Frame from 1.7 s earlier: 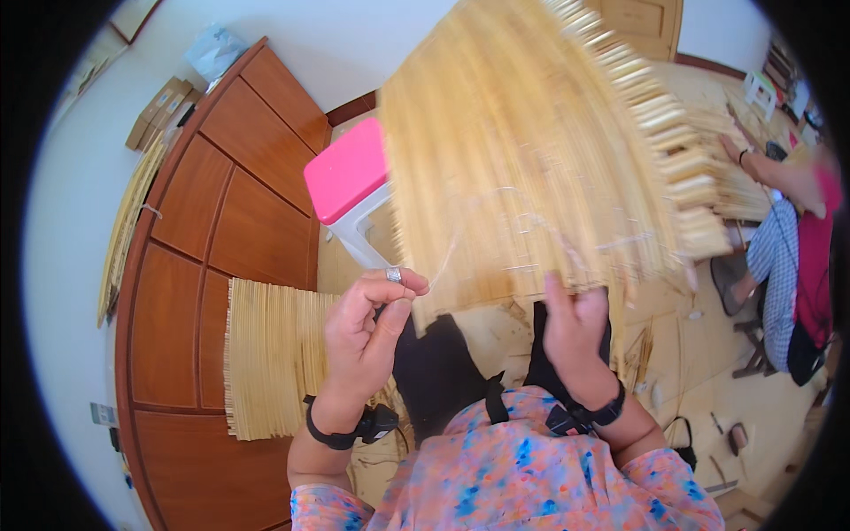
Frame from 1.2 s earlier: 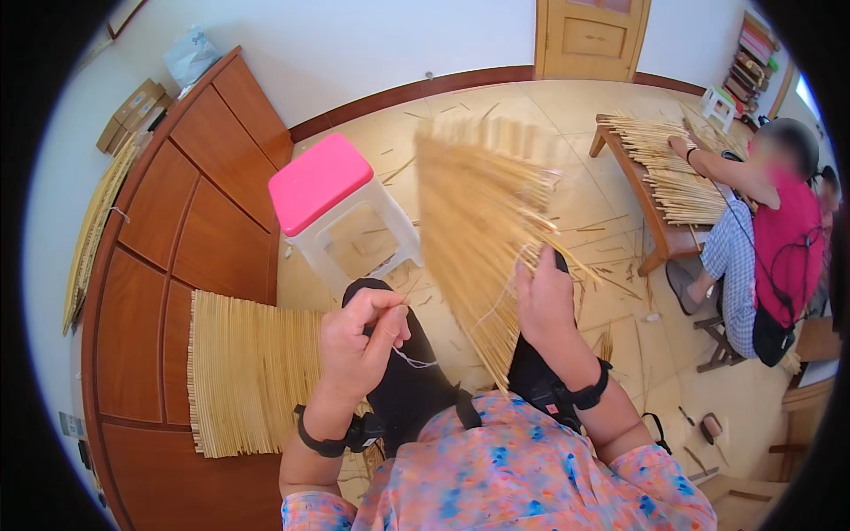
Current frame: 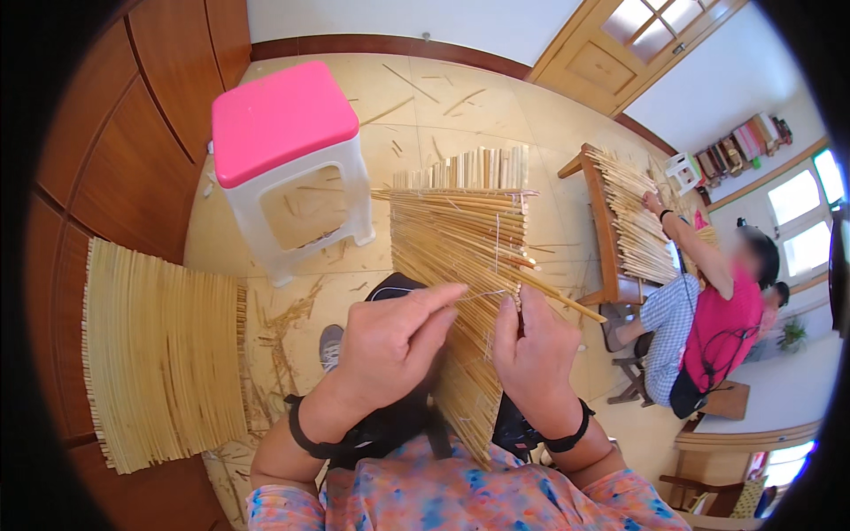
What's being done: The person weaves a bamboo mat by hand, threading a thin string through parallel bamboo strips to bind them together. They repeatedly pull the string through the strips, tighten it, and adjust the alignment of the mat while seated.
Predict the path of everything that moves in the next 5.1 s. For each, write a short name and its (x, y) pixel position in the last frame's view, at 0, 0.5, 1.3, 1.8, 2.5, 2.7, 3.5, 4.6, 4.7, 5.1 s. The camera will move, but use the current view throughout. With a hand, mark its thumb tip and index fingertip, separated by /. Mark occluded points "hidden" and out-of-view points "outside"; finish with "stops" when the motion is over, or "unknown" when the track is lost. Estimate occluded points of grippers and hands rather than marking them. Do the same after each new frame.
thin white string with needle: (425, 291) (437, 300) (450, 302) (460, 303) (498, 303) (483, 304) (406, 293) hidden hidden hidden
left hand: (447, 314)/(460, 287) (452, 337)/(473, 309) (460, 330)/(480, 306) (462, 337)/(478, 309) (452, 328)/(470, 308) (439, 321)/(466, 301) (395, 293)/(406, 284) (401, 295)/(410, 277) (402, 298)/(416, 283) (437, 296)/(445, 285)
right hand: (503, 302)/(511, 295) (519, 307)/(526, 291) (524, 312)/(529, 299) (525, 313)/(532, 298) (516, 316)/(522, 299) (508, 322)/(509, 292) (466, 345)/(481, 309) (442, 365)/(473, 307) (442, 363)/(479, 305) (457, 324)/(487, 334)

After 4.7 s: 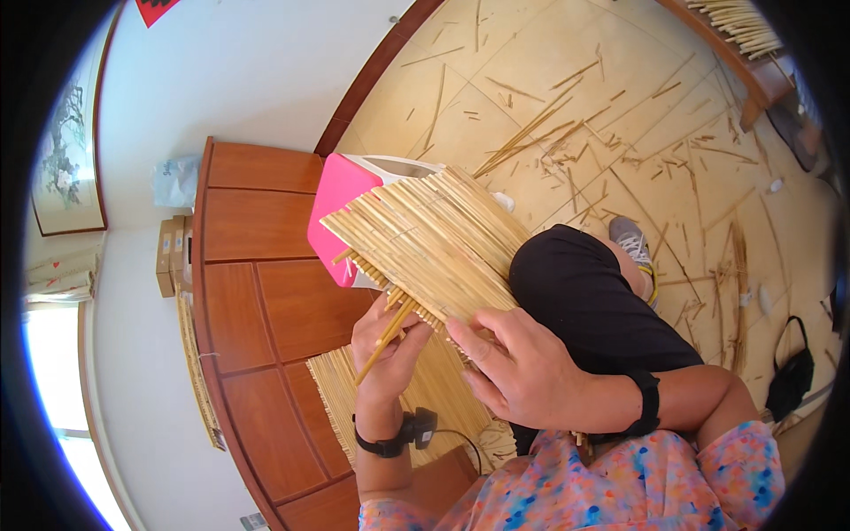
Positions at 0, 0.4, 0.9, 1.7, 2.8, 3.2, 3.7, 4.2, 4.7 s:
bamboo strip mat with protruding sticks: (438, 265) (443, 270) (457, 275) (459, 267) (467, 266) (466, 264) (466, 266) (449, 277) (444, 273)
thin white string with needle: hidden hidden (438, 321) (449, 301) (456, 302) (443, 310) (448, 309) stops
left hand: (427, 326)/(426, 311) (446, 312)/(442, 303) (436, 319)/(429, 316) (444, 330)/(441, 305) (456, 333)/(455, 310) (449, 339)/(440, 316) (451, 338)/(445, 317) (440, 324)/(441, 309) (435, 318)/(438, 306)
right hand: (474, 370)/(451, 321) (467, 333)/(496, 333) (488, 292)/(509, 306) (501, 291)/(495, 274) (507, 284)/(508, 267) (508, 283)/(508, 270) (506, 284)/(506, 272) (492, 309)/(476, 293) (498, 328)/(467, 315)

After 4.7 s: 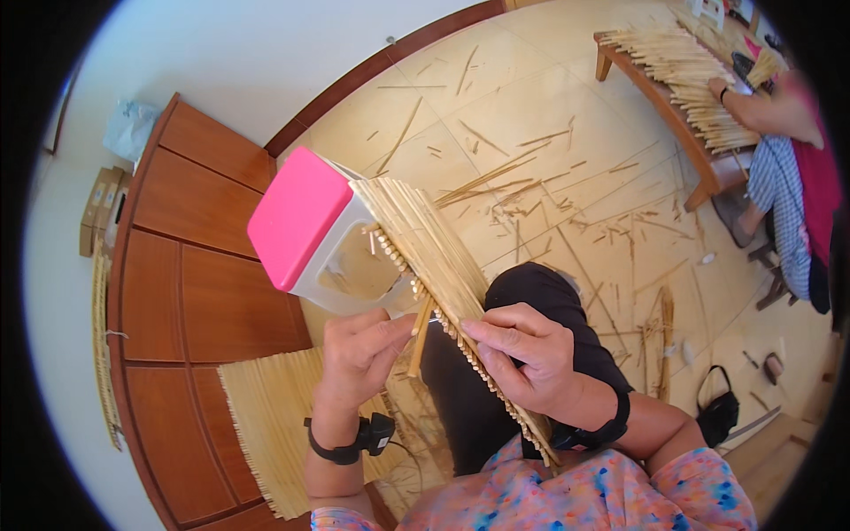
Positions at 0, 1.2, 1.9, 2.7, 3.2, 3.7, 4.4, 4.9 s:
bamboo strip mat with protruding sticks: (441, 279) (447, 265) (439, 275) (438, 273) (447, 287) (466, 281) (454, 274) (446, 268)
thin white string with needle: (430, 321) hidden hidden hidden (414, 352) (465, 300) (457, 305) (428, 333)
left hand: (407, 328)/(415, 315) (405, 327)/(419, 316) (412, 335)/(435, 309) (413, 330)/(433, 306) (426, 322)/(434, 306) (451, 311)/(456, 306) (440, 313)/(440, 305) (352, 203)/(330, 175)
right hand: (484, 342)/(465, 322) (473, 347)/(457, 320) (478, 341)/(463, 314) (480, 338)/(458, 310) (485, 337)/(461, 312) (523, 338)/(512, 287) (496, 335)/(486, 299) (464, 365)/(458, 309)

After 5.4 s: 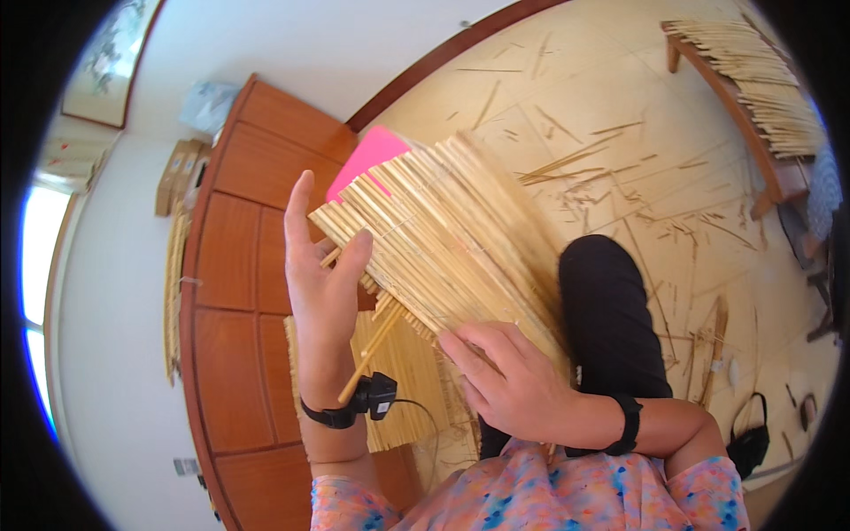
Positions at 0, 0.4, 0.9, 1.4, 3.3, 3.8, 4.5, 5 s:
bamboo strip mat with protruding sticks: (452, 252) (404, 259) (383, 244) (441, 240) (475, 214) (474, 220) (483, 221) (484, 222)
thin white string with needle: (452, 324) (440, 346) (425, 374) (475, 349) (268, 351) (457, 343) (477, 333) (476, 335)
left hand: (365, 237)/(318, 182) (287, 354)/(207, 313) (299, 360)/(266, 349) (410, 362)/(385, 353) (112, 351)/(116, 342) (447, 350)/(452, 342) (451, 349)/(465, 335) (451, 348)/(464, 335)
right hand: (473, 374)/(446, 336) (449, 415)/(418, 395) (454, 359)/(421, 346) (484, 320)/(490, 332) (500, 305)/(509, 309) (498, 309)/(501, 312) (500, 316)/(501, 310) (499, 315)/(500, 305)

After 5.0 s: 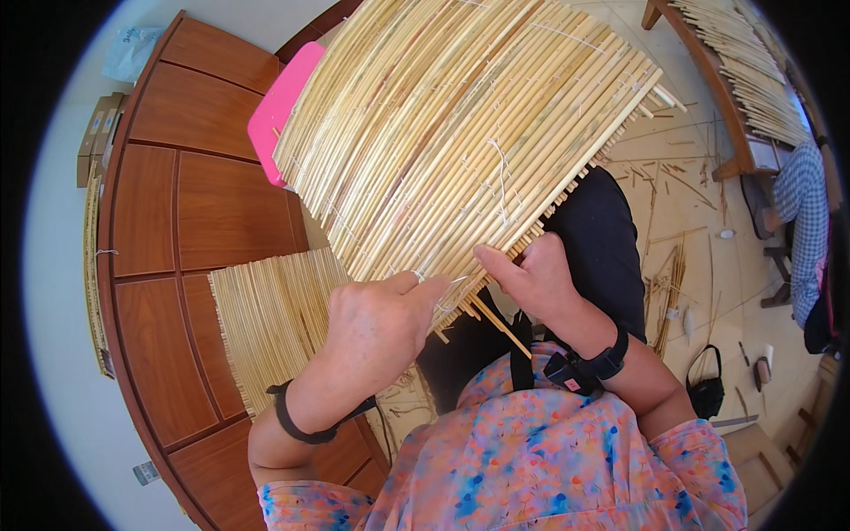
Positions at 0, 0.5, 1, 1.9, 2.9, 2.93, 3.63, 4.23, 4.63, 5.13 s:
bamboo strip mat with protruding sticks: (458, 139) (457, 137) (613, 102) (480, 206) (459, 207) stops
thin white string with needle: (456, 281) (458, 280) (642, 349) (481, 308) hidden hidden hidden hidden hidden hidden
left hand: (424, 299)/(440, 281) (419, 304)/(441, 282) (555, 381)/(598, 349) (460, 305)/(476, 294) (417, 321)/(424, 313) (417, 319)/(424, 312) (421, 319)/(427, 313) (423, 320)/(430, 310) (426, 318)/(431, 313) (420, 312)/(424, 310)
right hand: (479, 253)/(476, 242) (479, 252)/(476, 241) (659, 272)/(645, 280) (509, 285)/(529, 285) (506, 342)/(472, 312) (506, 342)/(473, 311) (502, 348)/(469, 311) (501, 354)/(466, 310) (511, 355)/(468, 311) (513, 356)/(469, 308)

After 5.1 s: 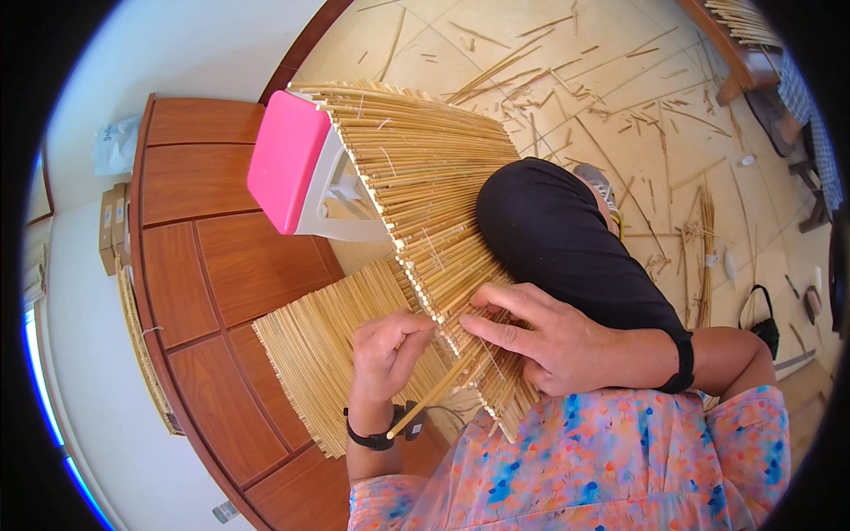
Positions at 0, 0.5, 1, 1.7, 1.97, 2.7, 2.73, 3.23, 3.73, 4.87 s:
bamboo strip mat with protruding sticks: (438, 219) (436, 220) (441, 218) (273, 278) (339, 266) (378, 248) (377, 249) (373, 235) (379, 222) (392, 242)
thin white string with needle: hidden hidden hidden (415, 348) (473, 317) hidden hidden hidden hidden (209, 249)
left hand: (429, 329)/(430, 327) (431, 329)/(413, 328) (407, 203)/(406, 176) (331, 366)/(325, 339) (390, 340)/(382, 316) (480, 361)/(493, 331) (479, 389)/(489, 353) (471, 299)/(470, 278) (478, 291)/(484, 279) (57, 321)/(56, 307)
right hand: (530, 354)/(465, 322) (523, 359)/(462, 320) (529, 360)/(472, 314) (554, 326)/(520, 291) (529, 307)/(510, 283) (489, 259)/(486, 252) (489, 259)/(486, 251) (492, 255)/(487, 241) (499, 265)/(503, 247) (507, 233)/(504, 214)

